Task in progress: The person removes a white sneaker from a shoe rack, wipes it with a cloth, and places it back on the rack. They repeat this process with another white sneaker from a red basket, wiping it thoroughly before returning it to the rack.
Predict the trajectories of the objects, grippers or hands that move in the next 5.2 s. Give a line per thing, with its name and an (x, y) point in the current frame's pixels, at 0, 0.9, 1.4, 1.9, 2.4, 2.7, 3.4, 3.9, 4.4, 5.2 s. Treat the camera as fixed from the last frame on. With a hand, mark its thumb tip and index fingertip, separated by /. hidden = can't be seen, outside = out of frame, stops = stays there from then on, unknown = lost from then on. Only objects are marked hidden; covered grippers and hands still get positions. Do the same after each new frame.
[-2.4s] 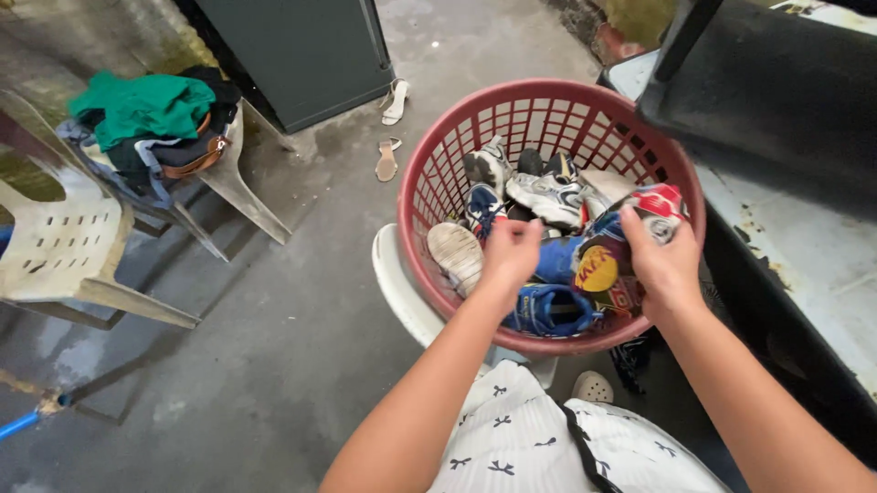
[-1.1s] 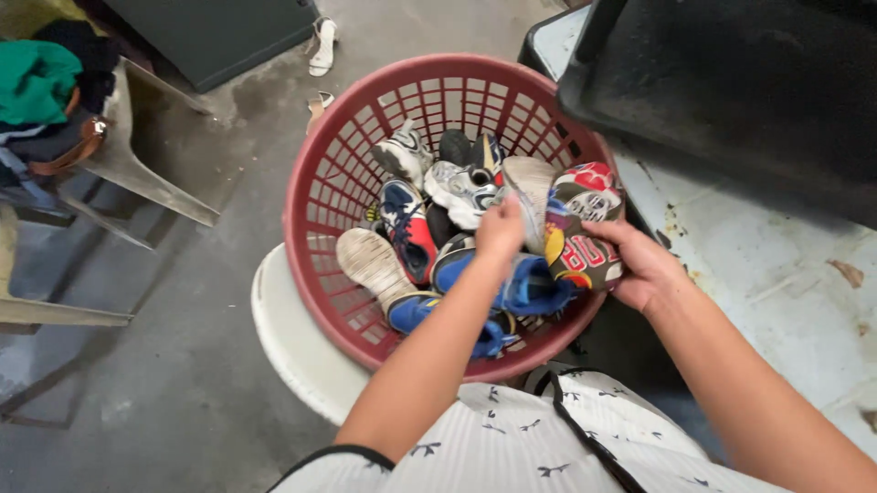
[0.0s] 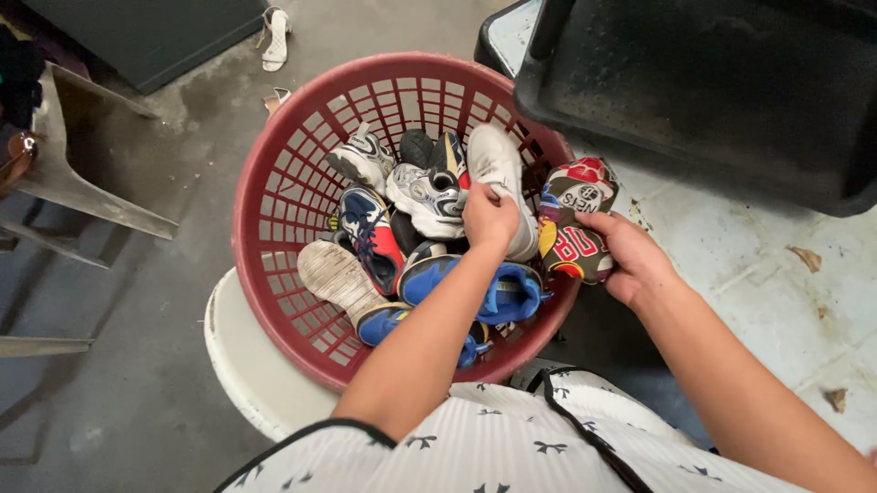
white sneaker with velcro strap: (502, 185) (456, 325) (481, 305) (475, 324) (473, 317) (478, 315) (494, 312) (487, 297) (453, 308) (356, 340)
multicolored logo-print cloth: (577, 219) (522, 270) (521, 280) (479, 270) (490, 255) (492, 254) (512, 251) (569, 260) (552, 285) (390, 356)
left hand: (507, 197)/(496, 198) (452, 346)/(435, 327) (473, 306)/(476, 294) (474, 337)/(463, 331) (460, 329)/(453, 321) (463, 310)/(452, 309) (475, 282)/(484, 284) (485, 295)/(494, 299) (466, 312)/(472, 301) (416, 355)/(423, 318)
right hand: (580, 214)/(576, 210) (523, 285)/(538, 257) (523, 294)/(536, 261) (490, 286)/(492, 243) (500, 269)/(509, 232) (502, 268)/(509, 231) (521, 268)/(528, 233) (581, 282)/(594, 251) (581, 338)/(544, 280) (459, 380)/(375, 361)

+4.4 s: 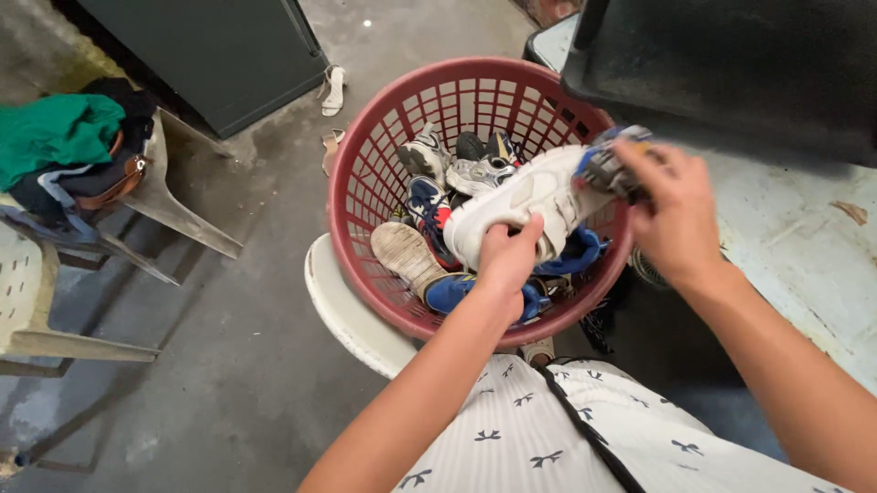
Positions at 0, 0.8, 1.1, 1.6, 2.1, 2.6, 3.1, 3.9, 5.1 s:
white sneaker with velcro strap: (530, 205) (471, 209) (502, 192) (474, 207) (480, 190) (546, 213) (601, 205) (624, 185) (523, 133)
multicolored logo-print cloth: (614, 164) (502, 200) (451, 229) (560, 159) (525, 250) (578, 265) (654, 171) (680, 100) (565, 98)
left hand: (539, 215)/(540, 216) (509, 230)/(509, 210) (504, 238)/(502, 224) (455, 229)/(469, 227) (437, 212)/(458, 214) (498, 238)/(519, 230) (597, 209)/(602, 209) (593, 197)/(607, 188) (504, 172)/(522, 161)
right hand: (642, 210)/(608, 156) (554, 220)/(496, 192) (504, 248)/(444, 222) (583, 203)/(561, 158) (570, 290)/(521, 249) (630, 296)/(583, 261) (686, 209)/(645, 178) (718, 140)/(686, 102) (604, 143)/(582, 80)

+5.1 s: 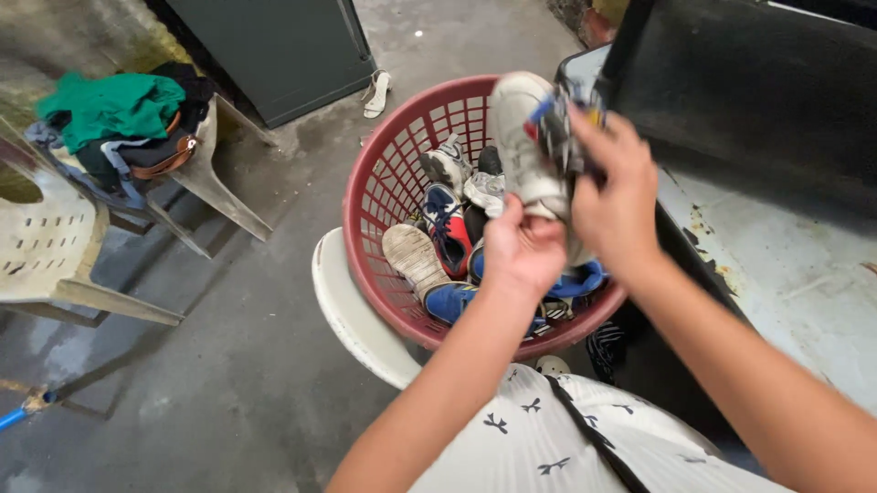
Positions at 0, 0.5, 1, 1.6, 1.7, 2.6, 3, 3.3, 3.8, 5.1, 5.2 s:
white sneaker with velcro strap: (532, 157) (528, 149) (543, 141) (559, 173) (563, 178) (533, 190) (558, 184) (545, 184) (544, 188) (557, 204) (549, 238)
multicolored logo-print cloth: (565, 130) (577, 159) (619, 204) (582, 209) (580, 202) (603, 194) (515, 193) (585, 177) (588, 180) (655, 233) (634, 236)
left hand: (510, 193)/(527, 185) (500, 191)/(513, 185) (497, 169)/(524, 167) (540, 185)/(568, 199) (545, 188)/(573, 203) (581, 234)/(559, 217) (579, 250)/(567, 221) (564, 257)/(559, 244) (549, 257)/(552, 244) (508, 242)/(519, 240) (507, 258)/(516, 258)
right hand: (599, 177)/(581, 115) (598, 206)/(583, 138) (627, 253)/(624, 190) (619, 253)/(578, 211) (614, 240)/(571, 190) (643, 233)/(612, 185) (576, 229)/(532, 187) (613, 228)/(592, 174) (608, 235)/(598, 179) (659, 241)/(662, 199) (631, 249)/(633, 208)

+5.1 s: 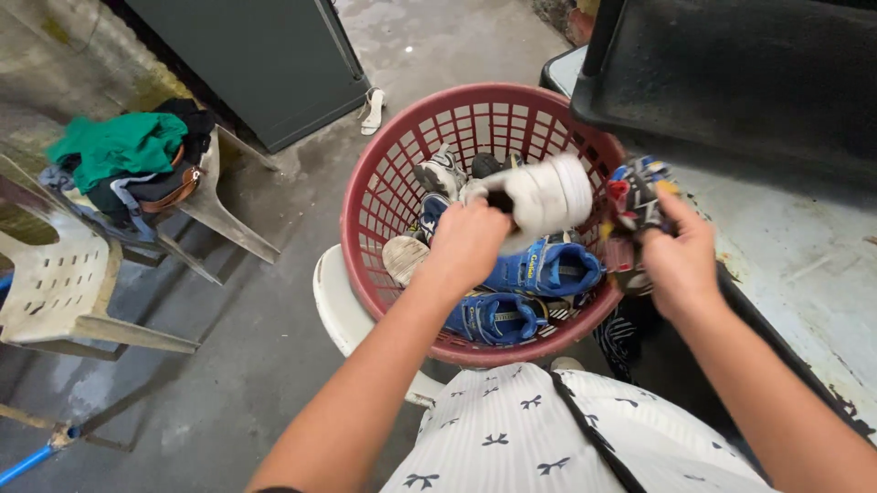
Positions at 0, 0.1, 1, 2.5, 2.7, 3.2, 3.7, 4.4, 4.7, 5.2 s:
white sneaker with velcro strap: (537, 196) (533, 231) (519, 251) (561, 164) (567, 165) (602, 189) (619, 198) (615, 248) (603, 259) (566, 261)
multicolored logo-print cloth: (636, 216) (616, 221) (561, 214) (552, 237) (561, 239) (588, 217) (600, 226) (661, 170) (647, 196) (635, 193)
left hand: (492, 238)/(504, 235) (493, 254)/(503, 253) (499, 204)/(535, 221) (528, 219)/(537, 205) (533, 220)/(546, 214) (545, 241)/(559, 229) (556, 250)/(568, 237) (575, 277)/(576, 263) (579, 287)/(578, 275) (502, 303)/(514, 300)
right hand: (640, 224)/(639, 182) (614, 234)/(612, 194) (585, 253)/(548, 222) (606, 253)/(566, 232) (611, 269)/(566, 252) (627, 253)/(590, 226) (633, 262)/(599, 242) (689, 207)/(658, 170) (670, 237)/(644, 195) (669, 225)/(646, 187)

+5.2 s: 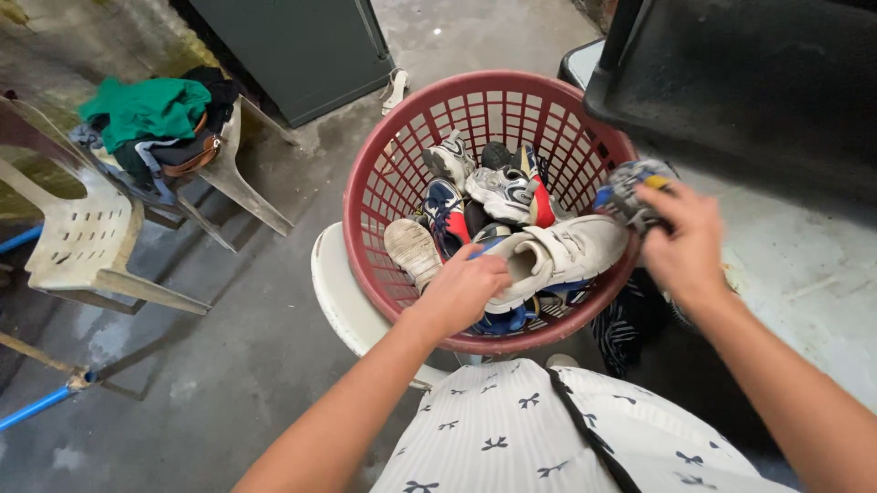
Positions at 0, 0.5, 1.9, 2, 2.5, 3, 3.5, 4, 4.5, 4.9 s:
white sneaker with velcro strap: (555, 257) (561, 259) (551, 263) (556, 244) (545, 244) (503, 208) (517, 210) (494, 208) (513, 201) (526, 199)
multicolored logo-print cloth: (633, 194) (601, 217) (603, 197) (550, 262) (575, 232) (542, 190) (485, 197) (524, 188) (647, 159) (653, 150)
left hand: (488, 293)/(499, 292) (533, 230)/(550, 243) (534, 254)/(546, 252) (536, 246)/(548, 244) (543, 242)/(552, 237) (546, 247)/(537, 228) (543, 266)/(536, 246) (526, 261)/(523, 232) (523, 229)/(509, 202) (534, 219)/(518, 199)
right hand: (665, 230)/(645, 189) (618, 252)/(605, 212) (622, 230)/(601, 194) (587, 293)/(548, 257) (605, 285)/(566, 232) (571, 224)/(545, 178) (537, 229)/(490, 194) (550, 225)/(517, 187) (661, 212)/(637, 161) (664, 194)/(640, 162)

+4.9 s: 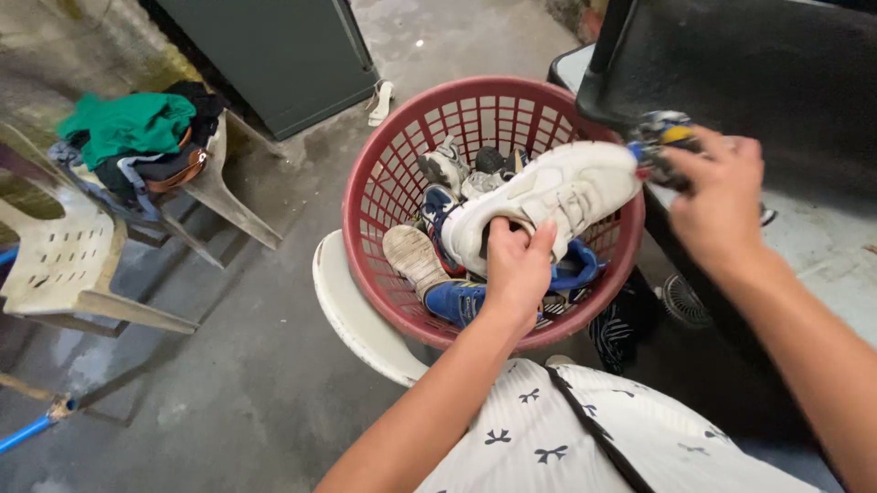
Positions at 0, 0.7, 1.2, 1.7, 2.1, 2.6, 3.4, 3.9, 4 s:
white sneaker with velcro strap: (543, 203) (571, 182) (543, 178) (530, 159) (489, 133) (516, 150) (533, 126) (571, 137) (576, 138)
multicolored logo-print cloth: (665, 151) (719, 87) (599, 132) (563, 200) (531, 195) (557, 127) (577, 191) (624, 99) (637, 86)
left hand: (552, 221)/(533, 203) (559, 198)/(552, 187) (534, 193)/(541, 184) (494, 193)/(509, 182) (468, 170)/(486, 154) (490, 190)/(503, 175) (511, 161)/(525, 148) (547, 160)/(561, 149) (551, 159)/(565, 149)
right hand: (676, 193)/(653, 163) (734, 138)/(713, 81) (627, 175)/(589, 120) (583, 249)/(566, 205) (552, 242)/(534, 201) (548, 163)/(553, 110) (587, 234)/(588, 189) (647, 151)/(623, 79) (655, 131)/(630, 66)

